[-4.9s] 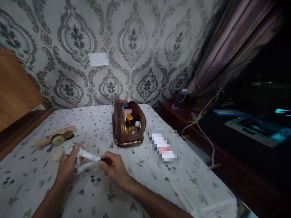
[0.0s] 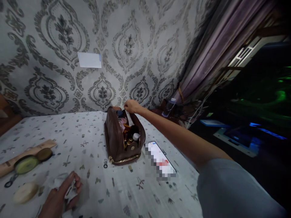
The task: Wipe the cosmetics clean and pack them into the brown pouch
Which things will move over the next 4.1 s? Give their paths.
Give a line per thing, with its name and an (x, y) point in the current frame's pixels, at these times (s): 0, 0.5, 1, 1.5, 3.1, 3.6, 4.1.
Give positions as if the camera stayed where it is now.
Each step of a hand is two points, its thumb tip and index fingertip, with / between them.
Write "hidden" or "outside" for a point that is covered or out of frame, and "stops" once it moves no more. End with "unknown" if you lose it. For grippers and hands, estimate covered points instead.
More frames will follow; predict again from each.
white wipe: (66, 191) (67, 196) (67, 202) (65, 203) (59, 196) (10, 180) (21, 163)
right hand: (126, 107)/(124, 108) (127, 109)/(125, 109) (126, 111)/(125, 112) (131, 116)/(131, 118) (92, 183)/(101, 192) (83, 205)/(85, 213) (84, 208)/(86, 214)

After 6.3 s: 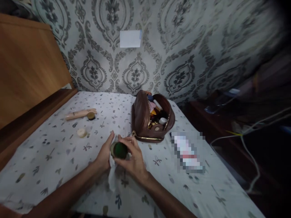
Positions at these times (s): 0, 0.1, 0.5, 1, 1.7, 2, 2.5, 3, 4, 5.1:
white wipe: (112, 167) hidden hidden hidden hidden (149, 148) (148, 152) (147, 154) hidden hidden
green jar with dark lid: (120, 150) (118, 155) (168, 132) (165, 109) (157, 115) (156, 114) (155, 115) (153, 119) stops
right hand: (113, 157)/(116, 141) (114, 162)/(115, 145) (161, 138)/(167, 120) (163, 112)/(162, 103) (157, 118)/(155, 113) (157, 116)/(157, 114) (156, 118)/(157, 115) (155, 122)/(152, 116) (168, 128)/(163, 133) (162, 129)/(162, 131)

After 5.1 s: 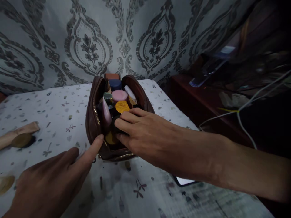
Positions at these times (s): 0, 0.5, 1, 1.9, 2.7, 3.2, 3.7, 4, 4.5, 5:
white wipe: hidden hidden outside (7, 152) outside outside (70, 202) outside (61, 210) (76, 215)
green jar with dark lid: (116, 128) (123, 125) (117, 125) stops
small brown and black jar: (23, 140) (23, 140) (23, 140) hidden hidden (66, 203) (81, 163) (81, 171) (82, 164) (84, 169)
right hand: (131, 146)/(132, 150) (132, 137)/(116, 142) (113, 190)/(66, 216) outside/(48, 209) outside outside outside/(73, 183) (62, 215)/(69, 200) outside/(66, 188) outside/(78, 182)

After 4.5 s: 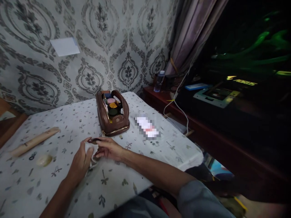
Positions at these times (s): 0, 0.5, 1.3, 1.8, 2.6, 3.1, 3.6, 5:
white wipe: (91, 152) (97, 163) (86, 148) (86, 153) (83, 158) (84, 153) (89, 150) (85, 148)
small brown and black jar: (95, 142) (97, 143) (101, 148) (97, 150) (95, 150) hidden hidden (96, 145)
left hand: (91, 146)/(91, 139) (89, 163)/(95, 154) (94, 150)/(97, 139) (91, 148)/(95, 144) (94, 155)/(94, 140) (91, 150)/(92, 146) (94, 152)/(93, 139) (85, 143)/(88, 145)
right hand: (97, 142)/(92, 141) (97, 142)/(97, 139) (91, 158)/(91, 148) (87, 162)/(90, 149) (92, 147)/(95, 149) (92, 146)/(95, 149) (93, 145)/(95, 145) (89, 156)/(91, 143)

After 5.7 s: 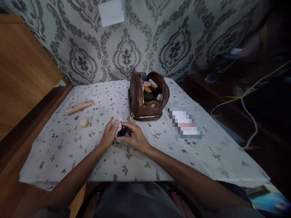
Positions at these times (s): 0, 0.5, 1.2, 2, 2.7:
white wipe: (118, 126) (116, 126) (115, 133) (116, 125) (117, 134)
small brown and black jar: (122, 130) (121, 131) (120, 128) (121, 126) (124, 124)
left hand: (118, 120)/(120, 125) (121, 122)/(121, 124) (116, 118)/(117, 126) (121, 124)/(121, 125) (125, 125)/(123, 134)
right hand: (116, 137)/(117, 125) (116, 139)/(118, 126) (118, 134)/(122, 126) (123, 129)/(123, 124) (125, 130)/(124, 121)

